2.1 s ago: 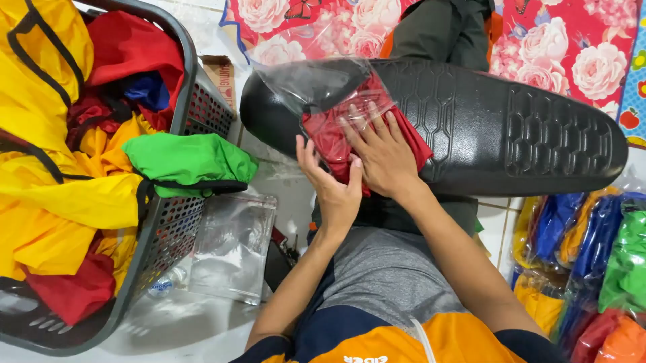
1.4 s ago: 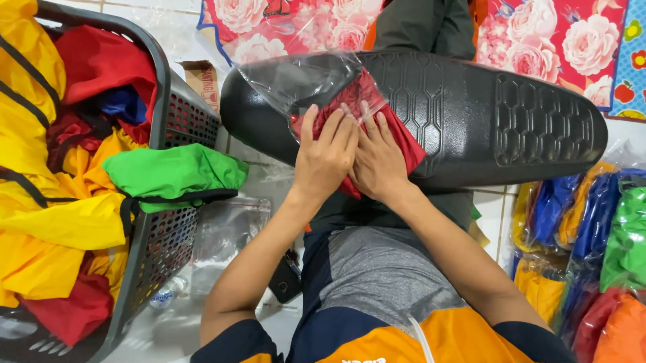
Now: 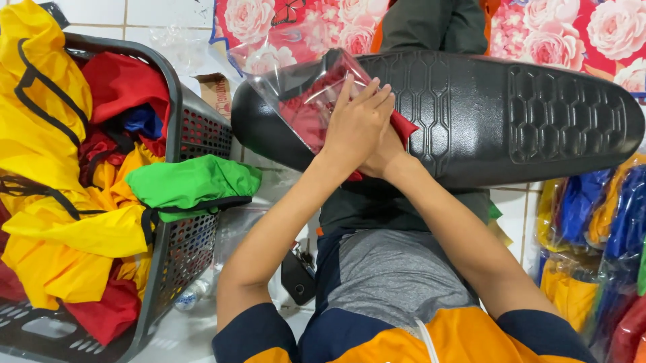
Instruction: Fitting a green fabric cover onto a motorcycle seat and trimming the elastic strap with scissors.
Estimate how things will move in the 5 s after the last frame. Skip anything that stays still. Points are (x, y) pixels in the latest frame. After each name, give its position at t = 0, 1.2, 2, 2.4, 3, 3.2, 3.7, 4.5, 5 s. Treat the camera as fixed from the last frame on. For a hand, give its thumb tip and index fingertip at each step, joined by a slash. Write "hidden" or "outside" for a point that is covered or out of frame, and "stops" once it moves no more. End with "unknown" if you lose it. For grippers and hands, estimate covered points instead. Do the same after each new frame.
red fabric cover: (331, 109) (324, 89) (329, 101) (428, 132) (433, 132) (430, 131) (425, 131) (435, 124) (455, 118)
clear plastic bag: (308, 86) (335, 104) (332, 113) (431, 148) (430, 143) (427, 139) (423, 138) (433, 128) (454, 121)
left hand: (388, 113)/(390, 95) (391, 118)/(392, 86) (336, 158)/(336, 133) (395, 180)/(411, 159) (437, 127)/(431, 89) (431, 127)/(428, 89) (429, 120)/(420, 87) (429, 175)/(427, 139) (412, 199)/(411, 172)
right hand: (333, 138)/(341, 126) (339, 127)/(333, 83) (390, 119)/(396, 93) (482, 187)/(504, 150) (437, 131)/(453, 98) (435, 127)/(452, 96) (432, 122)/(445, 95) (422, 173)/(448, 132) (477, 140)/(519, 114)

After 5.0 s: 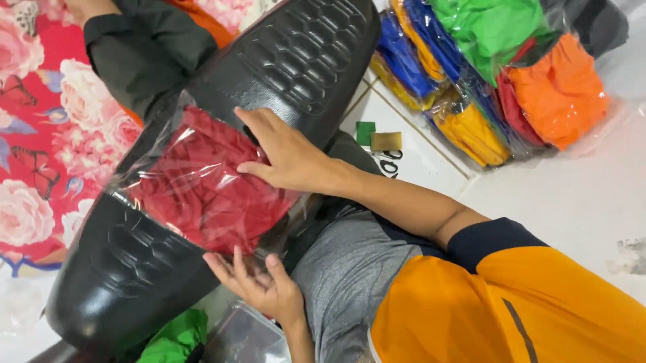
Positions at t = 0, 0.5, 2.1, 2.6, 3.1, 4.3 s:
red fabric cover: (207, 182) (250, 191) hidden hidden (559, 74) hidden
clear plastic bag: (210, 184) (253, 196) hidden hidden (558, 78) hidden
left hand: (268, 256)/(241, 245) (277, 282)/(245, 246) (209, 160)/(193, 135) (216, 163)/(202, 135) (253, 217)/(256, 202) outside
right hand: (245, 168)/(239, 115) (287, 152)/(277, 110) unknown

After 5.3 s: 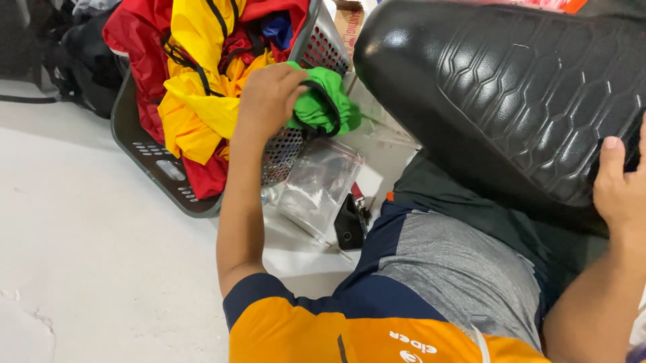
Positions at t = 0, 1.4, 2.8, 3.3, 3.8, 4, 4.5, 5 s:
green fabric cover with black elastic: (318, 99) outside outside outside outside outside outside outside
left hand: (303, 87)/(303, 75) outside outside outside outside outside outside outside
right hand: (616, 141)/(638, 109) (639, 135)/outside outside outside outside outside outside outside

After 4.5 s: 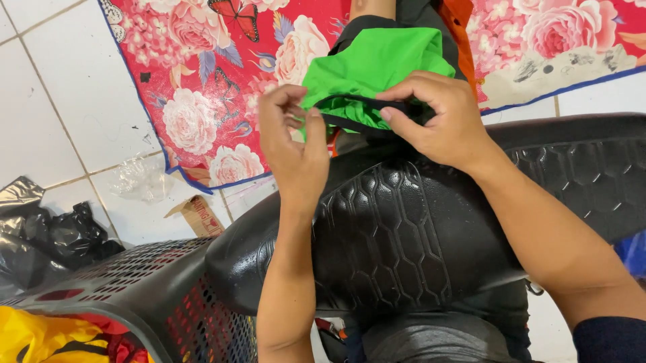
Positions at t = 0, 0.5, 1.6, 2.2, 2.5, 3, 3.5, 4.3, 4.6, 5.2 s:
green fabric cover with black elastic: (371, 77) (362, 78) (361, 69) (353, 76) (336, 73) (336, 78) (359, 83) (354, 70) (367, 70) (363, 75)
left hand: (317, 113)/(307, 89) (361, 112)/(367, 118) (336, 107)/(304, 83) (328, 102)/(308, 78) (286, 99)/(272, 67) (301, 111)/(290, 83) (300, 111)/(287, 85) (351, 117)/(334, 86) (365, 124)/(351, 91) (344, 108)/(350, 89)
right hand: (385, 112)/(383, 99) (381, 105)/(383, 117) (376, 121)/(377, 111) (393, 129)/(389, 105) (437, 104)/(434, 84) outside outside/(551, 350) (373, 140)/(402, 113) (379, 128)/(404, 123) (405, 114)/(402, 89)

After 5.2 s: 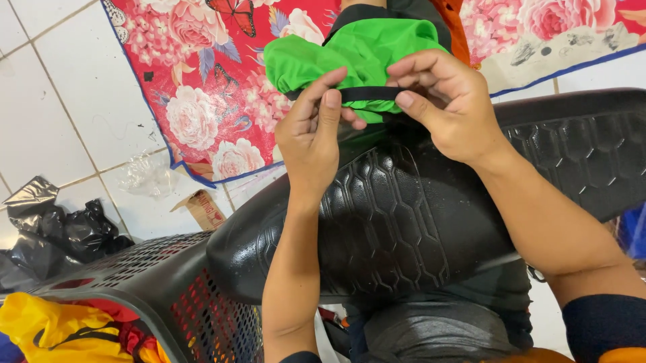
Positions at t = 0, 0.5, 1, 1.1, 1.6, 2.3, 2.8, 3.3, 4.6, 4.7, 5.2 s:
green fabric cover with black elastic: (355, 61) (372, 70) (364, 81) (362, 81) (362, 75) (361, 66) (354, 72) (356, 70) (340, 73) (329, 70) (332, 71)
left hand: (336, 95)/(342, 75) (508, 325)/(526, 348) (474, 331)/outside (477, 328)/(455, 361) (461, 356)/outside (339, 96)/(335, 113) (375, 144)/(386, 138) (379, 197)/(365, 133) (268, 93)/(269, 76) (248, 91)/(245, 76) (265, 86)/(240, 66)
right hand: (401, 99)/(396, 73) (407, 93)/(403, 74) (407, 94)/(404, 77) (406, 94)/(403, 79) (400, 95)/(395, 82) (403, 91)/(395, 73) (408, 88)/(396, 74) (405, 89)/(396, 74) (376, 129)/(378, 125) (380, 126)/(382, 124) (385, 126)/(390, 118)

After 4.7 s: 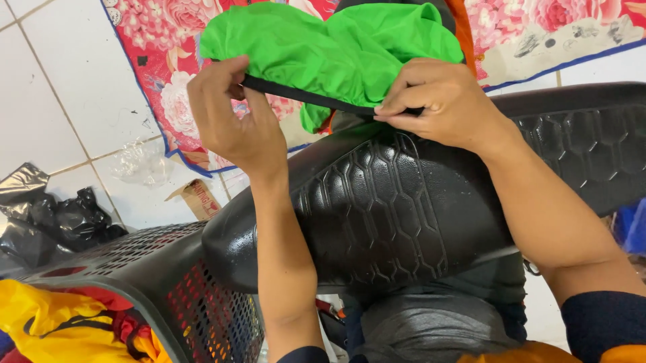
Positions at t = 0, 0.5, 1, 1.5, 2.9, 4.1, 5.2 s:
green fabric cover with black elastic: (331, 55) (334, 57) (365, 54) (367, 49) (370, 70) (397, 71) (383, 66)
left hand: (246, 77)/(243, 61) (264, 71)/(238, 49) (339, 90)/(345, 74) (350, 92)/(354, 78) (284, 74)/(267, 51) (356, 105)/(369, 57) (368, 111)/(364, 120)
right hand: (383, 115)/(386, 113) (387, 115)/(393, 106) (357, 150)/(401, 132) (390, 106)/(405, 108) (416, 124)/(452, 149) (424, 349)/(468, 339) (408, 241)/(414, 242)

